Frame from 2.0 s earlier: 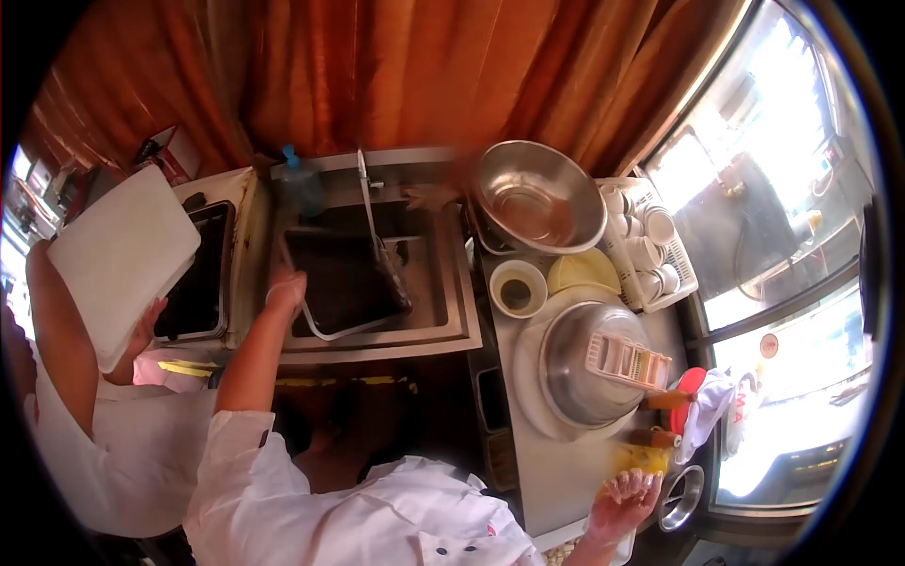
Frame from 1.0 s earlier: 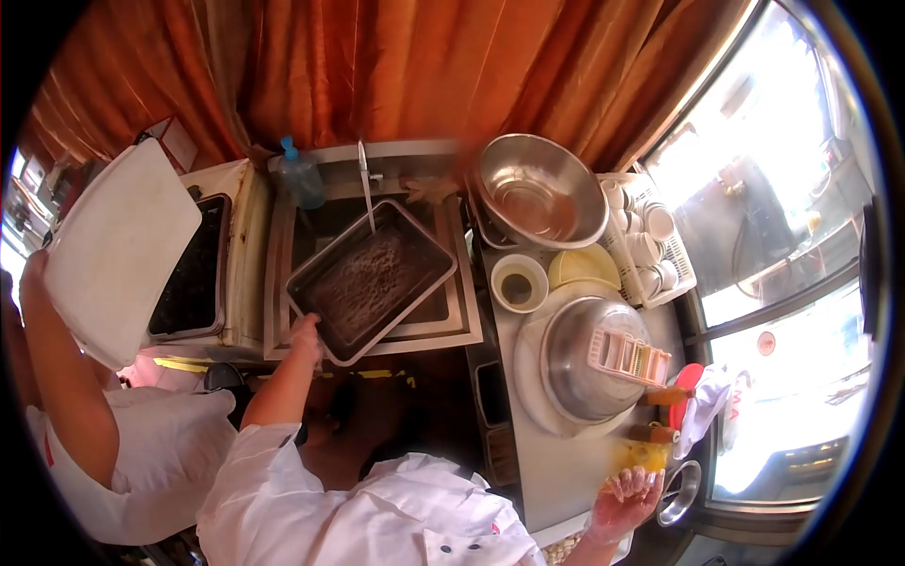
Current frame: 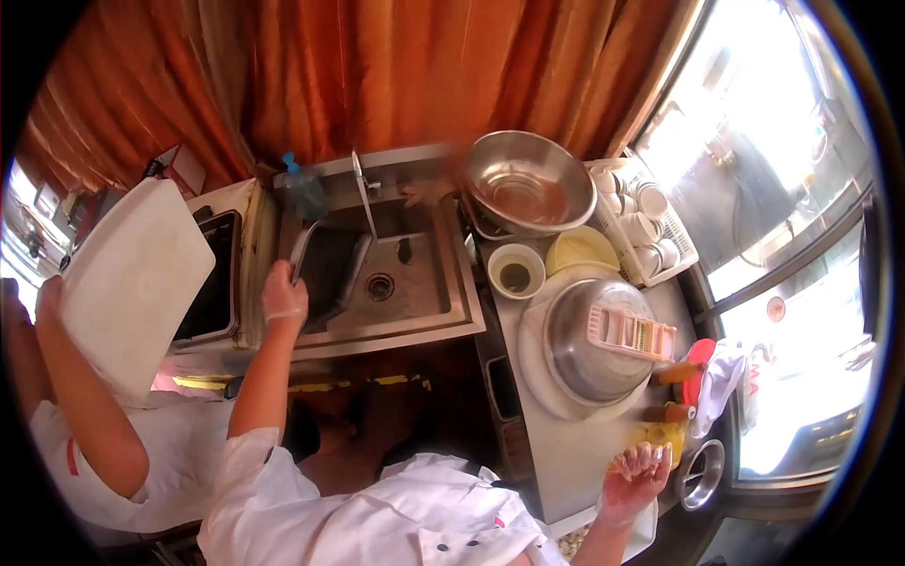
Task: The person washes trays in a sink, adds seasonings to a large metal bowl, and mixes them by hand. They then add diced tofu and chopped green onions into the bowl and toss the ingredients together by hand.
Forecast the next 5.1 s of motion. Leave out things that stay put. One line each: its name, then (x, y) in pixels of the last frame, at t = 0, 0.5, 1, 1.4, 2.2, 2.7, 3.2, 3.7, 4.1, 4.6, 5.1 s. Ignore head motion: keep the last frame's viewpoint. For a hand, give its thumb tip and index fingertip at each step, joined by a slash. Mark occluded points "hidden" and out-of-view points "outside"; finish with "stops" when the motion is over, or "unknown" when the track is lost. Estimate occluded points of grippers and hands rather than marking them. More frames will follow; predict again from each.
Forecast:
wet dark metal tray: (330, 276) (364, 292) (384, 213) (498, 185) (504, 189) (504, 189) hidden hidden hidden hidden hidden
left hand: (296, 280)/(290, 269) (311, 326)/(310, 315) (299, 258)/(294, 247) (457, 167)/(451, 169) (374, 204)/(377, 193) (346, 199)/(354, 199) unknown
right hand: (669, 448)/(655, 464) (679, 458)/(673, 471) (685, 481)/(675, 494) (694, 444)/(680, 459) (644, 320)/(632, 334) (669, 408)/(658, 411) unknown

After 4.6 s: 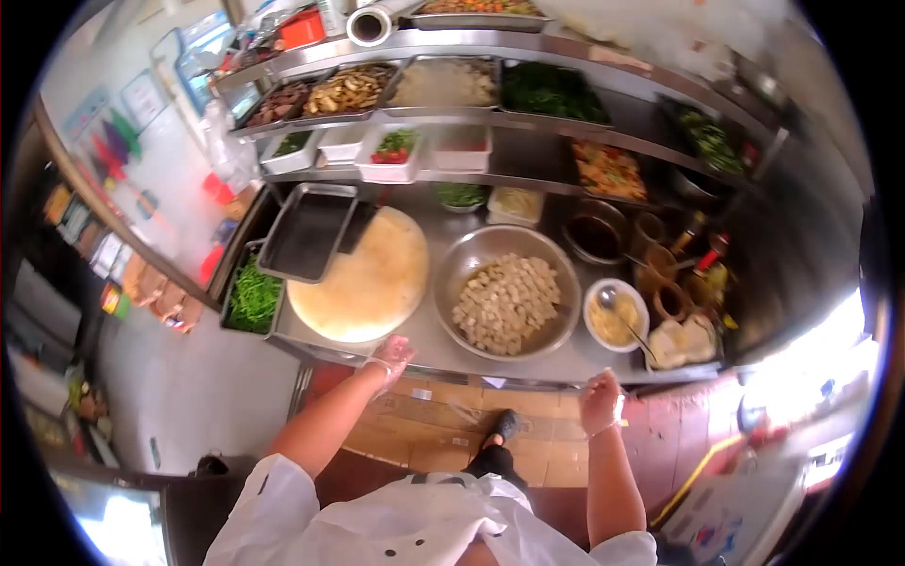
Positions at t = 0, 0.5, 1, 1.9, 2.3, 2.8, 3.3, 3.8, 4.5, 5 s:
empty rectangular steel tray: (307, 232) (307, 232) (322, 249) (370, 265) stops
large steel bowl of diced tofu: (506, 293) (506, 293) (506, 293) (506, 293) (510, 289) (505, 301) (504, 306) (509, 315) (516, 294) (509, 295)
left hand: (408, 354)/(404, 344) (329, 296)/(318, 293) (354, 294)/(351, 290) (441, 271)/(430, 259) (451, 236)/(451, 243) (433, 259)/(436, 267) (439, 265)/(437, 276) (435, 288)/(436, 295) (446, 253)/(443, 261) (444, 260)/(444, 270)
right hand: (607, 373)/(605, 380) (610, 298)/(607, 303) (597, 332)/(594, 339) (582, 290)/(584, 297) (586, 282)/(584, 290) (584, 274)/(585, 283) (580, 289)/(578, 295) (590, 295)/(585, 300) (597, 268)/(599, 273) (582, 266)/(580, 274)

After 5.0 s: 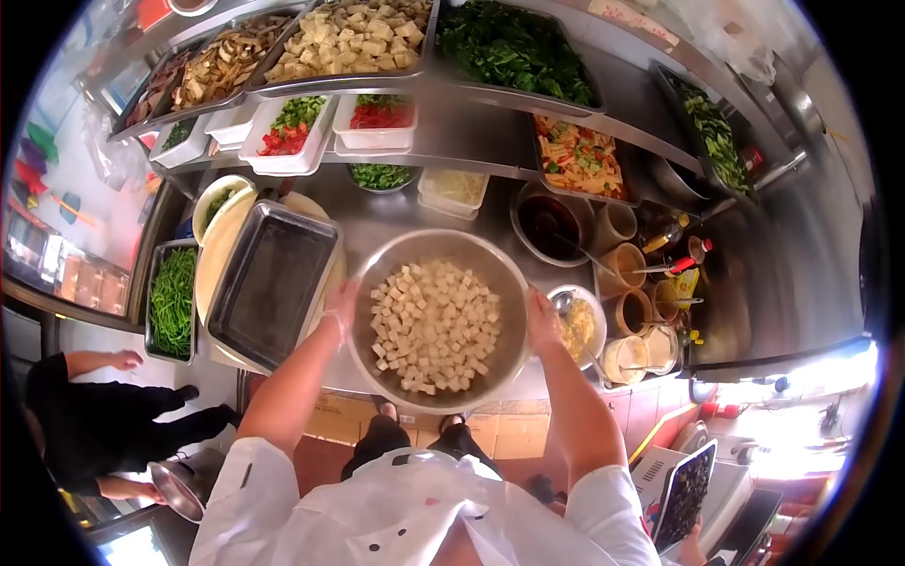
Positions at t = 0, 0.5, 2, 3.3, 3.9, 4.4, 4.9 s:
large steel bowl of diced tofu: (440, 320) (444, 339) (441, 326) (435, 346) (435, 319) (444, 287) (438, 309)
left hand: (357, 282)/(359, 288) (353, 314)/(355, 313) (353, 301)/(347, 293) (345, 307)/(351, 309) (354, 355)/(355, 354) (344, 249)/(350, 254) (338, 273)/(343, 280)
right hand: (534, 292)/(531, 293) (540, 323)/(533, 320) (520, 373)/(513, 379) (531, 319)/(527, 315) (539, 321)/(531, 323) (548, 266)/(544, 264) (545, 285)/(543, 281)

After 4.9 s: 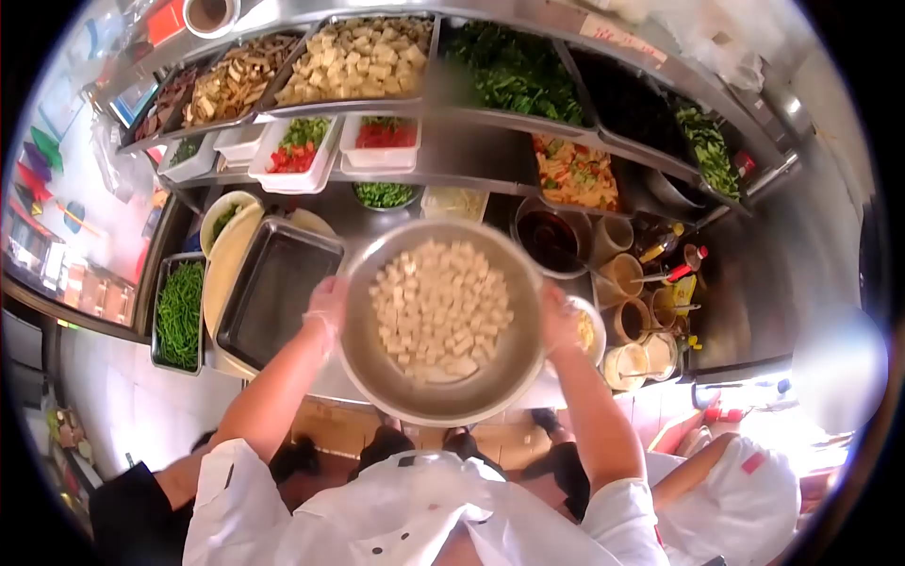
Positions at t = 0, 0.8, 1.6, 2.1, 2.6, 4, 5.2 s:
large steel bowl of diced tofu: (443, 321) (446, 339) (442, 356) (439, 360) (442, 328) (448, 360) (451, 304)
left hand: (347, 287)/(352, 294) (352, 325)/(351, 319) (352, 314)/(359, 319) (350, 322)/(357, 326) (377, 384)/(378, 385) (353, 323)/(360, 326) (342, 282)/(347, 282)
right hand: (544, 296)/(542, 292) (526, 376)/(521, 376) (533, 312)/(531, 312) (530, 322)/(530, 316) (536, 313)/(537, 308) (552, 325)/(549, 314) (552, 278)/(551, 273)

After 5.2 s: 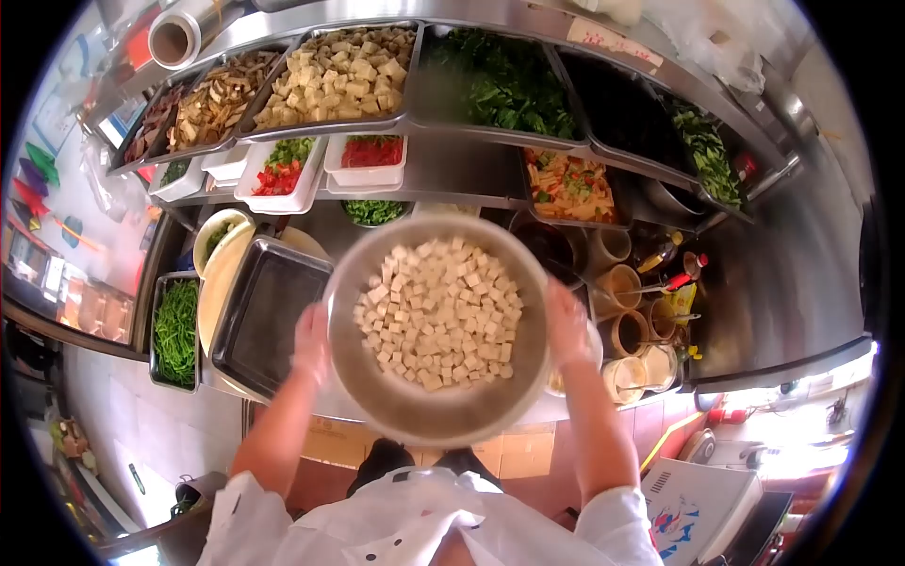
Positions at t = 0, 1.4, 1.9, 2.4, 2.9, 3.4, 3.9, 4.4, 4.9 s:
large steel bowl of diced tofu: (438, 328) (436, 384) (439, 361) (435, 365) (433, 386) (440, 360) (437, 362) (433, 380) (439, 361)
left hand: (328, 307)/(334, 306) (336, 353)/(343, 355) (358, 384)/(364, 384) (354, 320)/(356, 323) (333, 358)/(340, 363) (357, 322)/(355, 317) (345, 362)/(355, 362) (331, 349)/(340, 351) (351, 356)/(357, 357)
right hand: (543, 299)/(543, 293) (531, 348)/(532, 340) (541, 353)/(533, 350) (528, 361)/(526, 353) (532, 352)/(533, 343) (525, 380)/(520, 383) (514, 306)/(512, 305) (532, 343)/(533, 334) (539, 340)/(541, 333)

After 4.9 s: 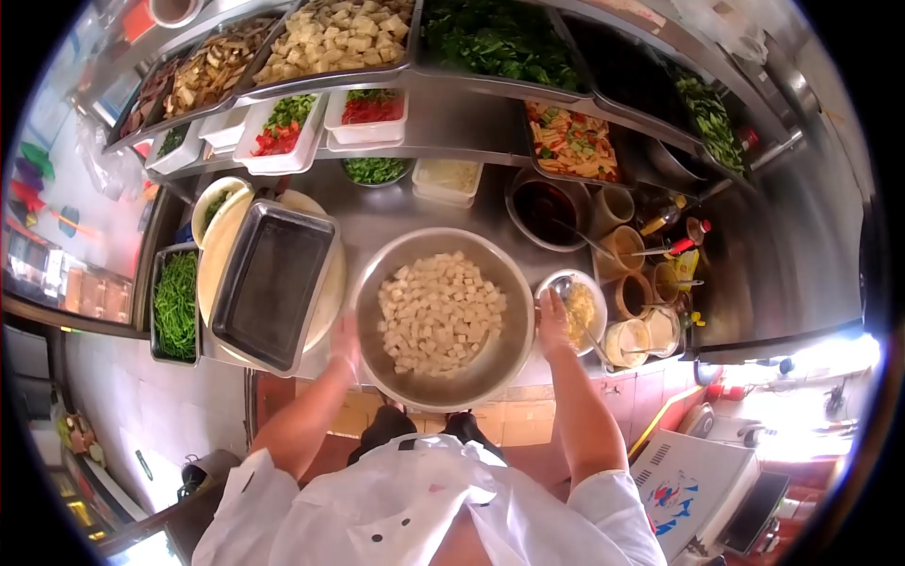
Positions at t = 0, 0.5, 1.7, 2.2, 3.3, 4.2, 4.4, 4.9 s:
empty rectangular steel tray: (274, 286) (274, 286) (269, 281) (255, 285) (242, 272) stops
large steel bowl of diced tofu: (443, 320) (440, 323) (429, 306) stops
white tub of chopped green onions: (174, 146) (174, 146) (174, 146) (174, 146) (150, 231) (319, 311) (323, 305) (328, 301)
left hand: (353, 316)/(359, 317) (355, 287)/(358, 293) (325, 307)/(321, 297) (225, 316)/(224, 309) (133, 282)/(138, 276) (266, 325)/(247, 291) (273, 327)/(261, 299) (283, 328)/(266, 299)
right hand: (544, 297)/(546, 291) (534, 302)/(533, 297) (512, 349)/(515, 345) (435, 323)/(437, 307) (394, 327)/(401, 320) (459, 334)/(455, 333) (454, 335)/(453, 333) (465, 329)/(463, 331)

